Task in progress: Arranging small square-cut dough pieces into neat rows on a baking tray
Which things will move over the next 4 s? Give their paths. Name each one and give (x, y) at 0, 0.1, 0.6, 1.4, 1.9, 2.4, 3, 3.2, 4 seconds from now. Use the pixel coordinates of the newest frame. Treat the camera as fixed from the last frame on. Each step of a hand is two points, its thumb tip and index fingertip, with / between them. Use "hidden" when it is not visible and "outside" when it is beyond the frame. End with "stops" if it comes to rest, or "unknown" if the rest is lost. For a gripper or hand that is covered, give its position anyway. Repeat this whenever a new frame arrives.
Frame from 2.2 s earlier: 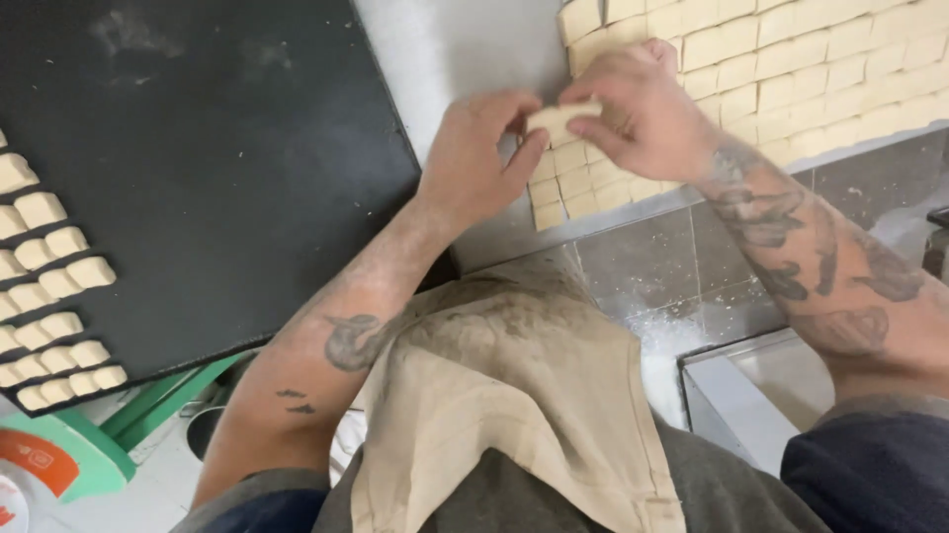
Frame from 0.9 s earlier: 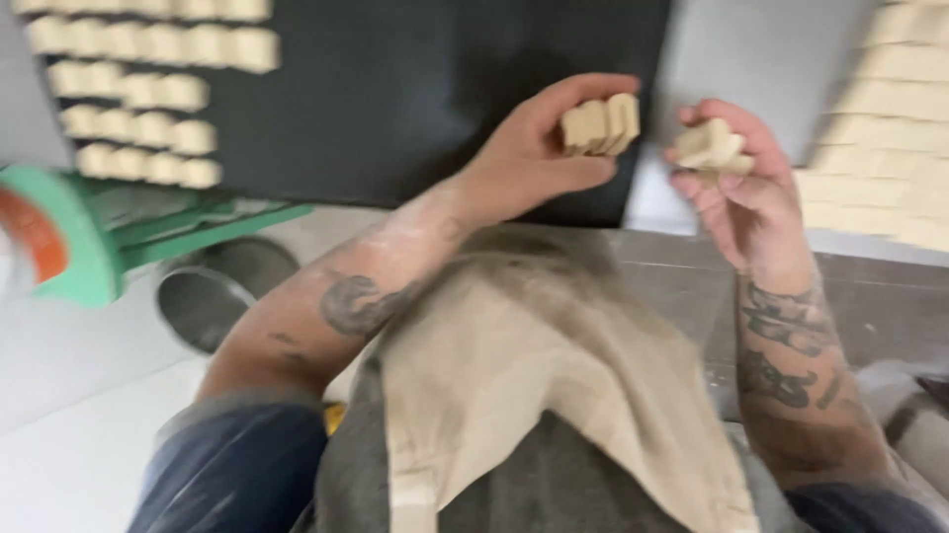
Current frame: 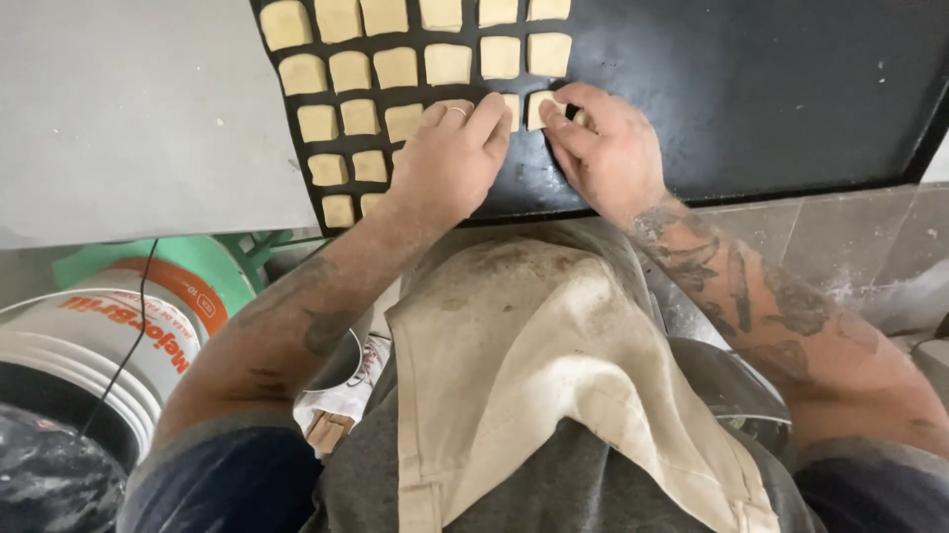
stack of dough squares: (509, 113) (510, 114) (512, 157) (509, 191) hidden hidden hidden hidden hidden
stack of dough squares: (543, 110) (546, 112) (549, 154) (539, 187) hidden hidden hidden hidden hidden
left hand: (500, 114)/(491, 123) (490, 149)/(493, 129) (503, 175)/(504, 160) (503, 215)/(507, 203) (554, 172)/(586, 131) outside outside outside outside
right hand: (542, 119)/(548, 105) (551, 141)/(548, 107) (551, 170)/(547, 150) (544, 212)/(545, 200) (687, 255)/(683, 228) outside outside outside outside

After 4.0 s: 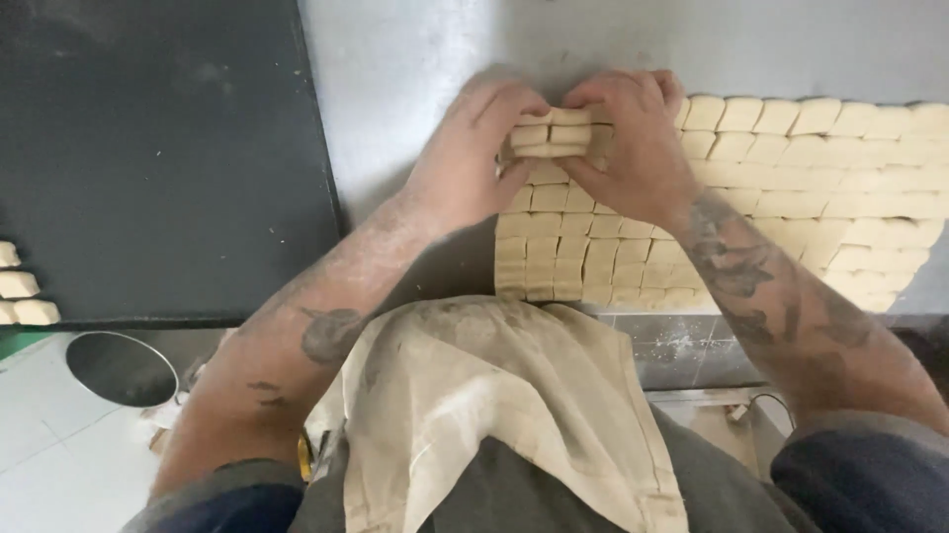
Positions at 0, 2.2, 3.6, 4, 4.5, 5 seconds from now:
stack of dough squares: (529, 133) hidden outside outside outside hidden
stack of dough squares: (569, 132) outside (67, 29) (25, 68) (35, 56) hidden
left hand: (528, 160)/(540, 111) outside outside outside outside (79, 88)/(45, 22)
right hand: (559, 158)/(572, 108) outside (49, 61)/outside (31, 81)/(6, 48) (50, 79)/(59, 72) (193, 250)/(183, 225)

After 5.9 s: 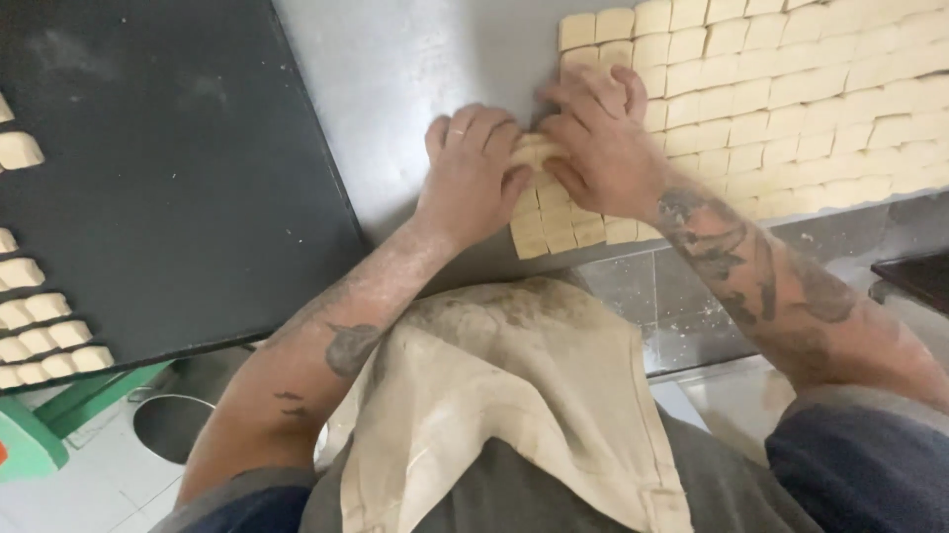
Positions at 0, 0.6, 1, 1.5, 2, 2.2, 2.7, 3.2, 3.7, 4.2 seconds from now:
stack of dough squares: (525, 151) (533, 197) (368, 231) outside (36, 184) outside (73, 222) (59, 228) (75, 269) (71, 264)
stack of dough squares: (552, 147) (567, 188) (472, 205) (149, 212) (74, 180) (101, 211) (88, 219) (85, 220) (115, 261) (84, 262)
left hand: (526, 173)/(516, 135) (543, 224)/(536, 177) (358, 255)/(375, 183) outside (49, 209)/(27, 188) outside (80, 244)/(59, 235) (62, 235)/(49, 240) (87, 278)/(64, 243) (70, 279)/(69, 253)
right hand: (554, 163)/(546, 134) (560, 211)/(557, 167) (470, 243)/(453, 169) (152, 226)/(107, 194) (90, 195)/(64, 179) (114, 217)/(49, 178) (94, 232)/(97, 225) (91, 232)/(95, 227) (135, 267)/(88, 247) (107, 300)/(83, 268)

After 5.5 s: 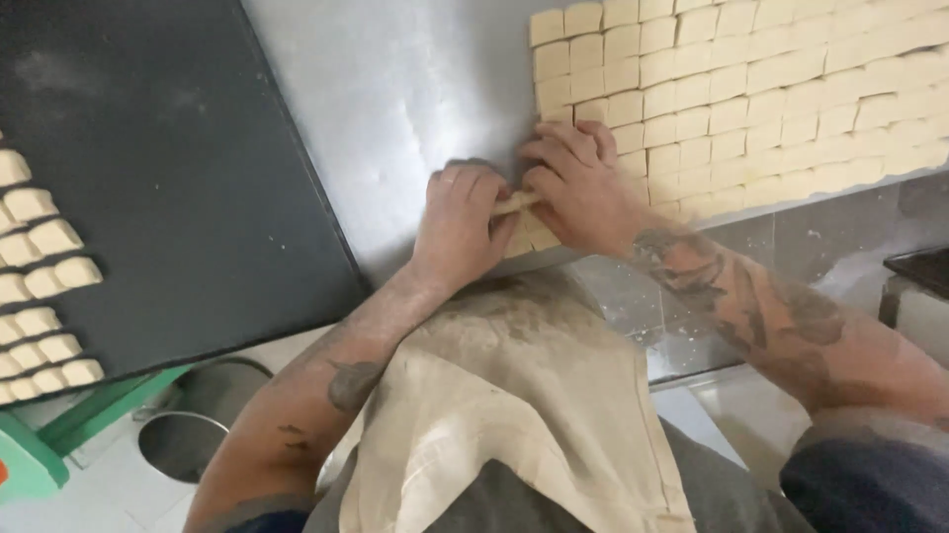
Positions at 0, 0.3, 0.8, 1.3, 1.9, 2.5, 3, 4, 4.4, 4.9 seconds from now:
stack of dough squares: (504, 206) (513, 217) (489, 202) (515, 266) (146, 356) (103, 296) (102, 342) (132, 353) (144, 358) hidden
stack of dough squares: (526, 198) (537, 214) (550, 196) (547, 261) (331, 288) (135, 288) (158, 326) (150, 347) (156, 360) (146, 356)
left hand: (511, 221)/(503, 190) (519, 229)/(511, 196) (508, 219)/(484, 186) (512, 281)/(524, 240) (162, 368)/(151, 325) (106, 312)/(99, 306) (116, 352)/(96, 331) (130, 360)/(124, 355) (144, 361)/(135, 351) (119, 342)/(133, 344)
right hand: (534, 207)/(531, 184) (536, 217)/(529, 192) (542, 218)/(554, 180) (548, 267)/(546, 243) (320, 306)/(308, 265) (146, 301)/(129, 293) (170, 332)/(143, 311) (156, 355)/(153, 349) (159, 357)/(149, 349) (146, 354)/(150, 352)

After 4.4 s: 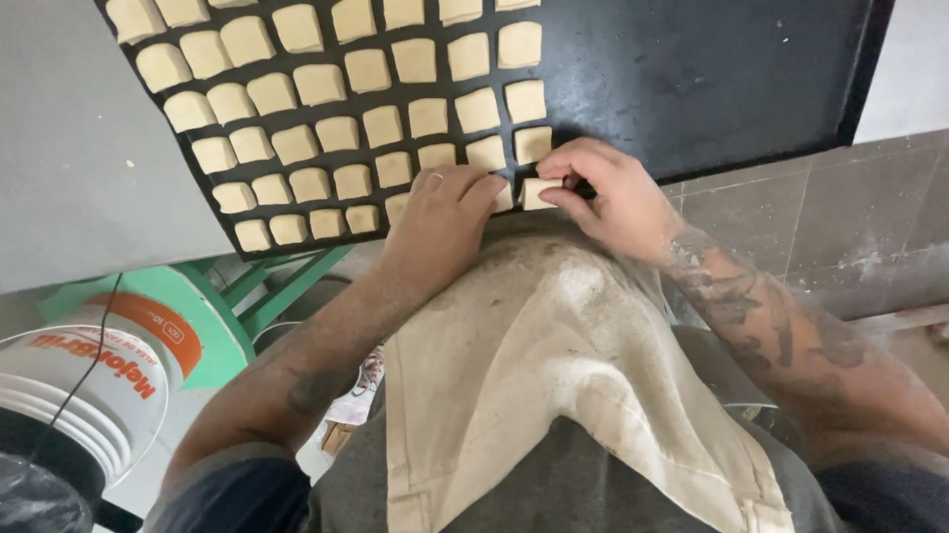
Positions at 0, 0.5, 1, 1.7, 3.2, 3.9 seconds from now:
stack of dough squares: (541, 192) (523, 188) hidden hidden hidden hidden
left hand: (498, 201)/(498, 185) (502, 166)/(505, 174) (502, 12)/outside (717, 31)/(700, 62) outside outside
right hand: (541, 190)/(542, 175) (531, 183)/(523, 186) (661, 195)/(664, 168) outside outside outside

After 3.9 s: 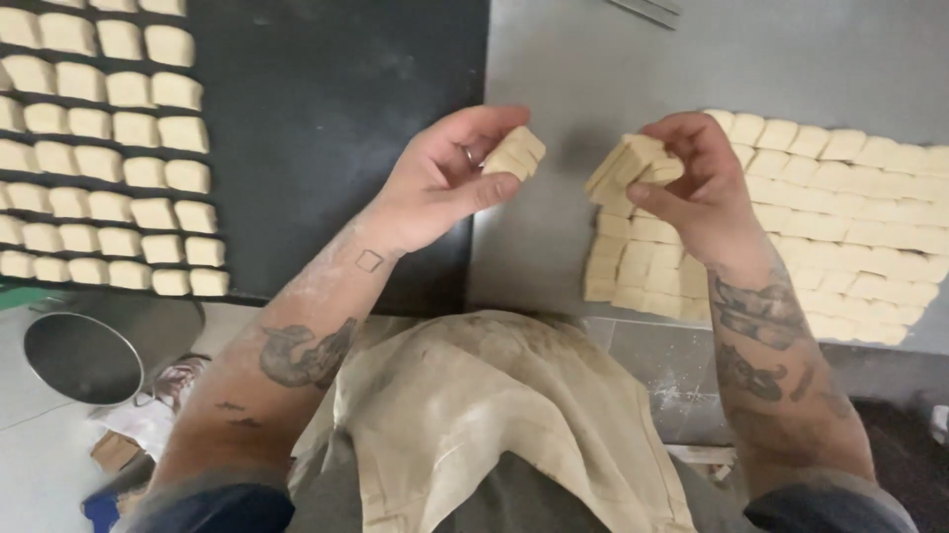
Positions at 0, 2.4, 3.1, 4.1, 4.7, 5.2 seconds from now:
stack of dough squares: (513, 154) outside outside hidden hidden hidden
stack of dough squares: (635, 166) outside outside hidden hidden hidden
stack of dough squares: hidden hidden hidden hidden (690, 132) (650, 200)
left hand: (516, 186)/(524, 111) outside outside (459, 120)/(484, 101) (624, 213)/(634, 193) (633, 208)/(650, 189)
right hand: (631, 189)/(652, 135) outside outside (604, 240)/(600, 225) (684, 149)/(705, 147) (654, 204)/(656, 186)

